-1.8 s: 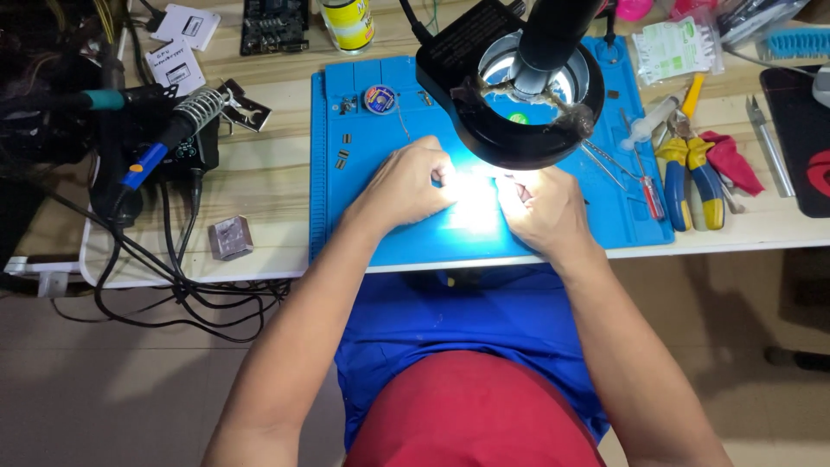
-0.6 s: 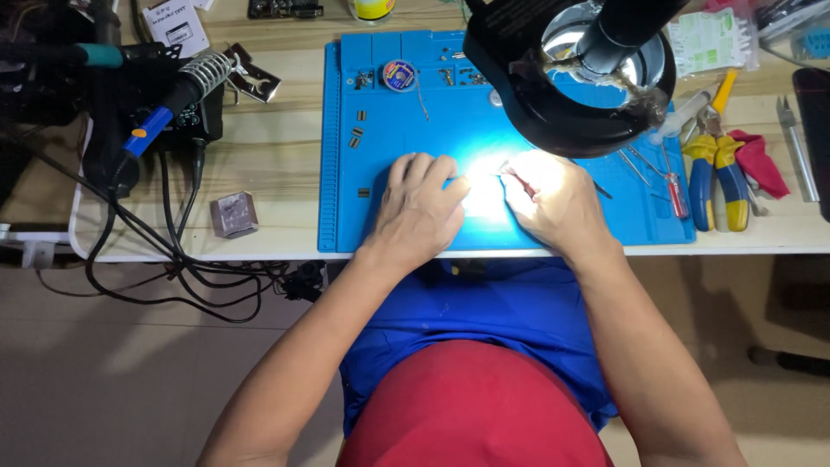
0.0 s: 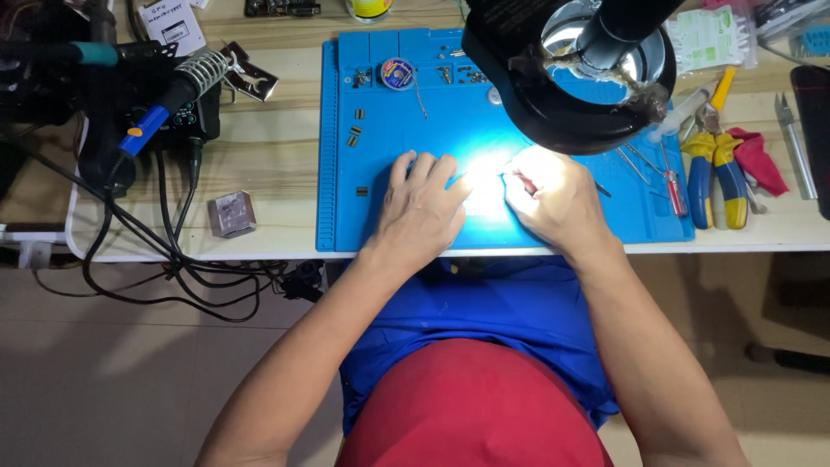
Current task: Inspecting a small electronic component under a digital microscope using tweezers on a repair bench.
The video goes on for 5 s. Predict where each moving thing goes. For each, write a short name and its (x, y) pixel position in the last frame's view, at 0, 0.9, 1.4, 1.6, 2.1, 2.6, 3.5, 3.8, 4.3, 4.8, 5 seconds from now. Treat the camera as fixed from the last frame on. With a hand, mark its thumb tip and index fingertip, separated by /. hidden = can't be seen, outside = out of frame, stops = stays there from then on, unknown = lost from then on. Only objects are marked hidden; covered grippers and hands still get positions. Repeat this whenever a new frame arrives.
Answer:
small metal connector component: (475, 180) (473, 180) hidden hidden hidden hidden hidden (477, 177) (475, 165) (483, 163) (483, 162)
left hand: (454, 199)/(465, 188) (457, 203)/(454, 202) (471, 221)/(468, 198) (469, 220)/(468, 198) (468, 221)/(467, 198) (467, 221)/(465, 200) (469, 221)/(467, 199) (466, 209)/(460, 198) (464, 179)/(468, 167) (464, 181)/(462, 177) (465, 166)/(481, 155)
right hand: (510, 176)/(524, 190) (519, 158)/(534, 185) (504, 170)/(521, 186) (501, 170)/(518, 185) (506, 171)/(524, 185) (508, 175)/(528, 189) (505, 174)/(519, 188) (513, 164)/(528, 189) (523, 161)/(536, 190) (525, 165)/(545, 190) (530, 167)/(541, 191)

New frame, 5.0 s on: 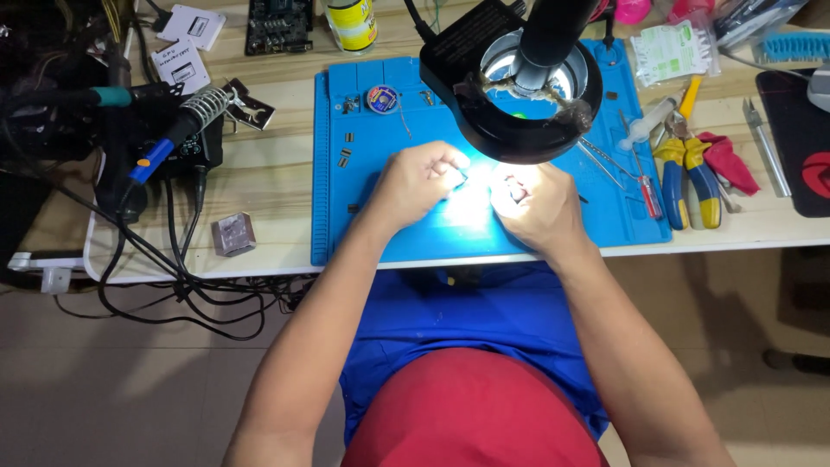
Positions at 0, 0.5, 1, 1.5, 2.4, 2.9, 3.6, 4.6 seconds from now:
small metal connector component: (464, 176) (479, 182) (479, 182) (478, 183) (480, 190) (472, 187) (468, 187) (481, 187)
left hand: (448, 180)/(463, 170) (469, 188)/(472, 168) (468, 183)/(476, 164) (471, 186)/(474, 166) (479, 190)/(470, 150) (460, 184)/(466, 173) (458, 183)/(469, 170) (464, 192)/(471, 166)

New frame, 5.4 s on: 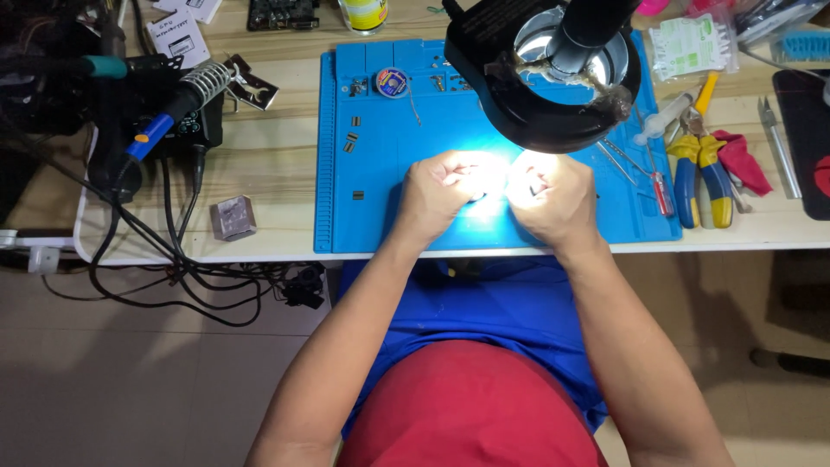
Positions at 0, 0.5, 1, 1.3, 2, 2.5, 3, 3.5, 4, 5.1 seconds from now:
left hand: (475, 186)/(483, 160) (483, 181)/(485, 169) (496, 188)/(495, 177) (488, 184)/(491, 171) (468, 176)/(481, 167) (468, 180)/(482, 174) (465, 179)/(480, 171) (469, 177)/(482, 168) (469, 181)/(479, 169) (482, 181)/(483, 173)
right hand: (521, 165)/(534, 191) (507, 171)/(525, 188) (502, 168)/(521, 181) (501, 173)/(525, 183) (511, 181)/(524, 194) (512, 178)/(521, 190) (516, 173)/(519, 185) (512, 180)/(525, 191) (513, 176)/(520, 187) (497, 159)/(521, 187)

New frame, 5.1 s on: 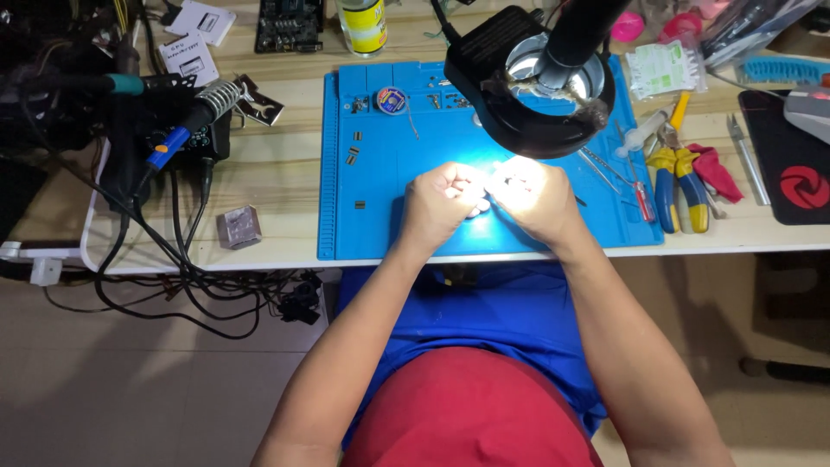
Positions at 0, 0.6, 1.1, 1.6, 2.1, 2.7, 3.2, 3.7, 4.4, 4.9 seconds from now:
left hand: (477, 191)/(479, 184) (477, 194)/(478, 187) (482, 190)/(489, 178) (476, 191)/(483, 181) (465, 179)/(473, 169) (466, 182)/(473, 174) (461, 181)/(475, 171) (468, 195)/(476, 172) (475, 190)/(479, 171) (472, 189)/(476, 170)
right hand: (491, 170)/(514, 195) (494, 179)/(528, 203) (496, 180)/(520, 200) (499, 184)/(509, 190) (503, 180)/(503, 183) (504, 185)/(510, 192) (498, 182)/(506, 189) (500, 180)/(523, 188) stops

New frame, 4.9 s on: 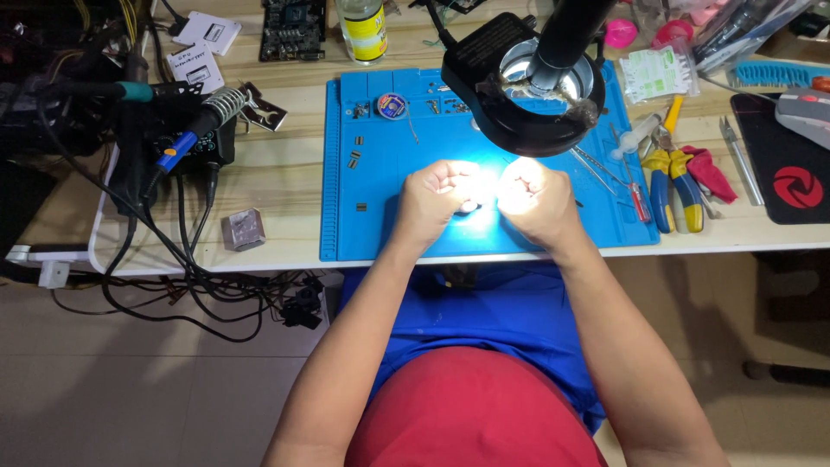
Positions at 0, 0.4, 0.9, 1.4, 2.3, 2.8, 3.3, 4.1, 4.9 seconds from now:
right hand: (499, 186)/(521, 193) (498, 184)/(511, 190) (504, 176)/(517, 187) (504, 184)/(512, 189) (503, 180)/(511, 186) (513, 176)/(521, 186) (513, 179)/(519, 189) (498, 187)/(504, 189) (506, 180)/(512, 185)

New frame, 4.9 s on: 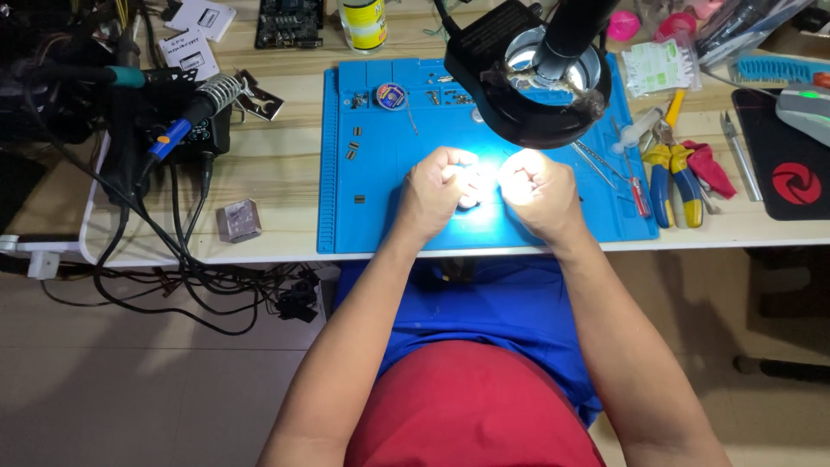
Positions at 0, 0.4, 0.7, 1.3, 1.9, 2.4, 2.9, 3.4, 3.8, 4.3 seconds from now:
small metal connector component: (477, 175) (472, 174) (473, 177) (482, 178) (475, 178) (475, 178) (477, 174) (430, 168) stops
red-handled tweezers: (525, 179) (520, 178) (521, 176) (527, 179) (523, 180) (518, 183) (533, 178) (538, 174) (542, 176) hidden
glass bottle with yellow label: (363, 21) (363, 21) (363, 21) (363, 21) (363, 21) (363, 21) (363, 21) (363, 21) (363, 21) outside
left hand: (458, 178)/(474, 164) (462, 176)/(472, 168) (463, 175)/(480, 162) (469, 186)/(477, 168) (467, 192)/(470, 156) (469, 197)/(468, 154) (468, 193)/(468, 163) (421, 166)/(430, 164) (375, 81)/(347, 48) (385, 18)/outside
right hand: (505, 172)/(511, 176) (497, 175)/(500, 177) (500, 168)/(510, 177) (507, 172)/(504, 176) (507, 173)/(503, 177) (505, 180)/(503, 182) (517, 163)/(513, 174) (537, 162)/(531, 171) (532, 160)/(520, 167) (539, 159)/(523, 170)

